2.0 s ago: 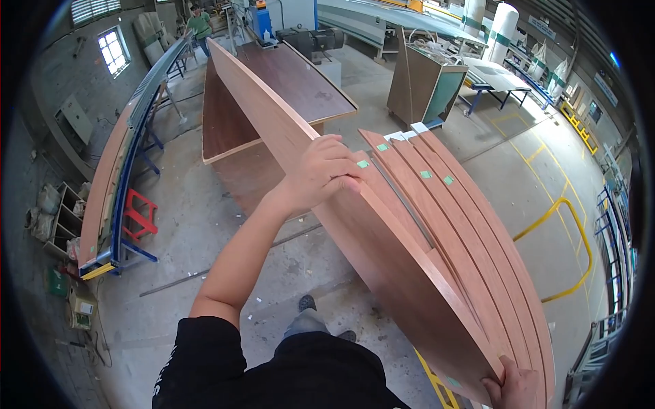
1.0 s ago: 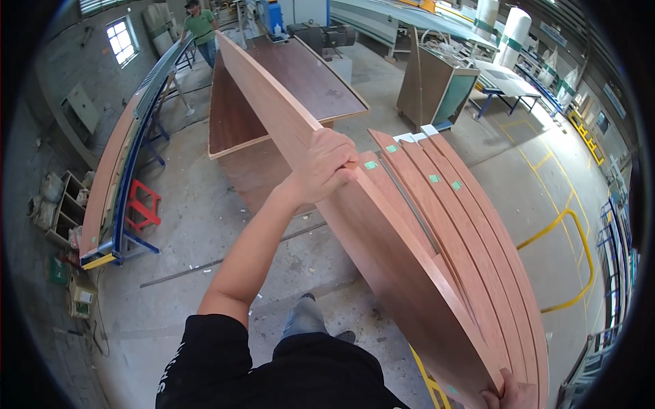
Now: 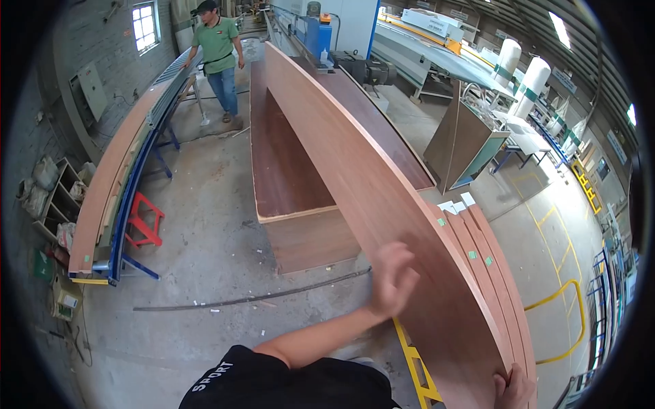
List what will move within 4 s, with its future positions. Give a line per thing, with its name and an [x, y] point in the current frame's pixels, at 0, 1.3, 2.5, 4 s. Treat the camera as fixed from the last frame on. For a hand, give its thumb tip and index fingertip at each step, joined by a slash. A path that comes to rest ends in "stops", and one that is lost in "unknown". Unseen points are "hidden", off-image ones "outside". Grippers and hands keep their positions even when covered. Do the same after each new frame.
wide reddish wood panel: [384, 210] [366, 170] [378, 287] [532, 365]
left hand: [414, 274]/[407, 254] [346, 232]/[365, 237] [338, 226]/[346, 227] [505, 360]/[506, 364]
right hand: [501, 374]/[514, 365] [448, 240]/[464, 243] [449, 394]/outside unknown

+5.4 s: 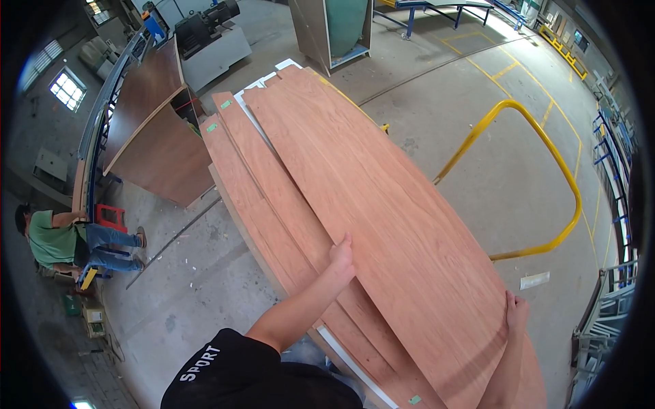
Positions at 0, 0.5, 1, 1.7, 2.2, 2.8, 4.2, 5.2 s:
wide reddish wood panel: [404, 230] [413, 261] [433, 298] [400, 250] [393, 237] [391, 223] [413, 252] [413, 252]
narrow reddish plank with green sticker: [297, 271] [297, 271] [297, 271] [297, 271] [297, 271] [297, 271] [346, 361] [356, 346]
left hand: [348, 233]/[353, 236] [362, 269]/[360, 244] [377, 311]/[386, 284] [387, 317]/[389, 293] [390, 316]/[393, 293] [392, 315]/[394, 294] [326, 348]/[354, 342] [327, 341]/[354, 330]
right hand: [511, 292]/[512, 304] [492, 281]/[498, 282] [481, 291]/[495, 284] [480, 290]/[491, 283] [465, 258]/[474, 249] [460, 266]/[472, 255] [353, 386]/[366, 369] [361, 377]/[376, 358]

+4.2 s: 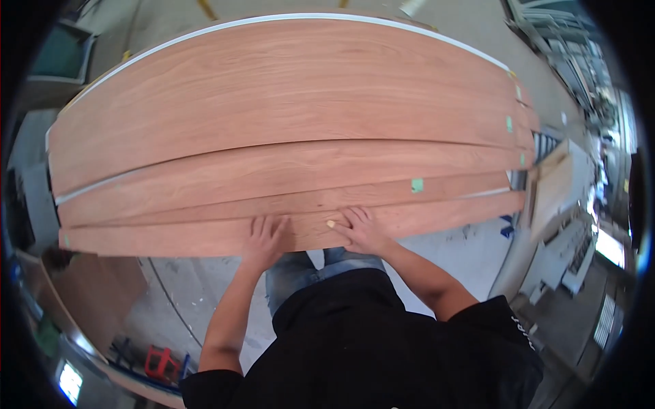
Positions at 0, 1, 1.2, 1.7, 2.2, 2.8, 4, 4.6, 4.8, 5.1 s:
narrow reddish plank with green sticker: [312, 233] [294, 216] [285, 214] [271, 218] [226, 244] [144, 245] hidden hidden hidden hidden
green board stacked with wood planks: [166, 401] [166, 401] [166, 401] [166, 401] [166, 401] [166, 401] [166, 401] [195, 408] [187, 406] [172, 403]
left hand: [280, 247]/[286, 218] [274, 241]/[271, 209] [273, 239]/[270, 205] [274, 232]/[269, 201] [273, 272]/[256, 261] [269, 340]/[268, 338] [258, 403]/[261, 398] [239, 401]/[245, 400] [231, 400]/[239, 400] [218, 398]/[227, 400]
right hand: [349, 244]/[333, 222] [342, 230]/[326, 204] [342, 227]/[328, 202] [331, 225]/[325, 187] [329, 232]/[318, 200] [228, 275]/[214, 267] [205, 363]/[204, 359] [206, 380]/[201, 373] [200, 381]/[194, 375] [183, 377]/[178, 370]

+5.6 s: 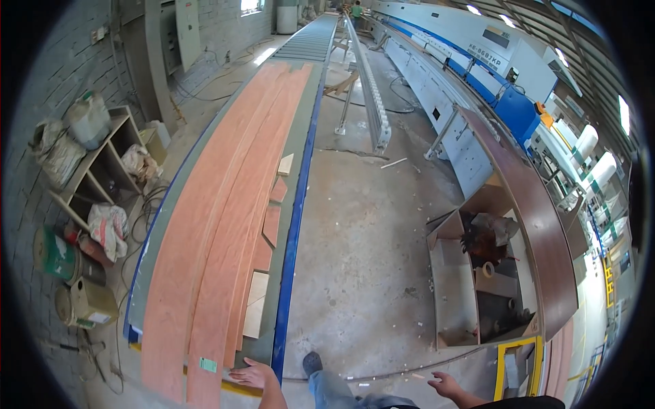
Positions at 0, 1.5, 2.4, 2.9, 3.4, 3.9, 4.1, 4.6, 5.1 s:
green board stacked with wood planks: [230, 184] [322, 50] [333, 31] [331, 29] [337, 17] [335, 18] [336, 18] [343, 11] [362, 4]
left hand: [245, 358]/[230, 371] [287, 158]/[272, 160] [303, 110]/[292, 109] [307, 94]/[298, 92] [319, 69]/[312, 69] [318, 64]/[312, 63] [319, 62]/[313, 61] [323, 51]/[319, 50] [343, 37]/[341, 39]
right hand: [428, 384]/[435, 375] [450, 153]/[451, 155] [423, 103]/[425, 106] [399, 72]/[399, 74] [395, 64]/[397, 66] [391, 60]/[393, 62] [392, 57]/[394, 59] [384, 46]/[385, 48] [385, 48]/[386, 50]

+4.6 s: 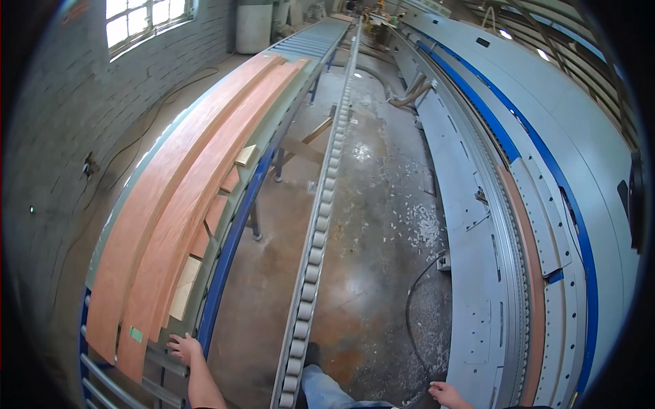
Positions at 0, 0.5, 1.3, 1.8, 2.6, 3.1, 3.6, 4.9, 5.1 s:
green board stacked with wood planks: [186, 164] [346, 30] stops
left hand: [186, 337]/[169, 335] [273, 237]/[270, 234] [322, 258]/[304, 226] stops
right hand: [430, 391]/[431, 386] [434, 385]/[434, 380] [422, 386]/[424, 382] [415, 380]/[418, 376] [413, 380]/[415, 375] [411, 379]/[412, 375] [409, 381]/[411, 377] [415, 380]/[416, 376] [415, 377]/[416, 373]

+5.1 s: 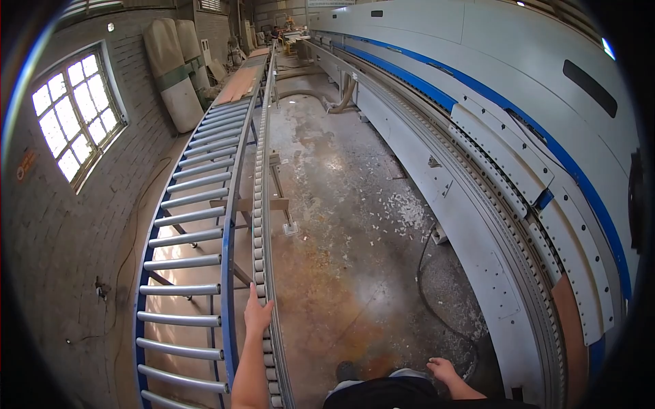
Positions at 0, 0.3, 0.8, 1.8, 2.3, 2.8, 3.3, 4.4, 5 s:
left hand: [273, 303]/[250, 283] [270, 304]/[248, 285] [268, 302]/[257, 283] outside unknown
right hand: [428, 366]/[431, 361] [424, 367]/[428, 362] [431, 380]/[435, 377] unknown

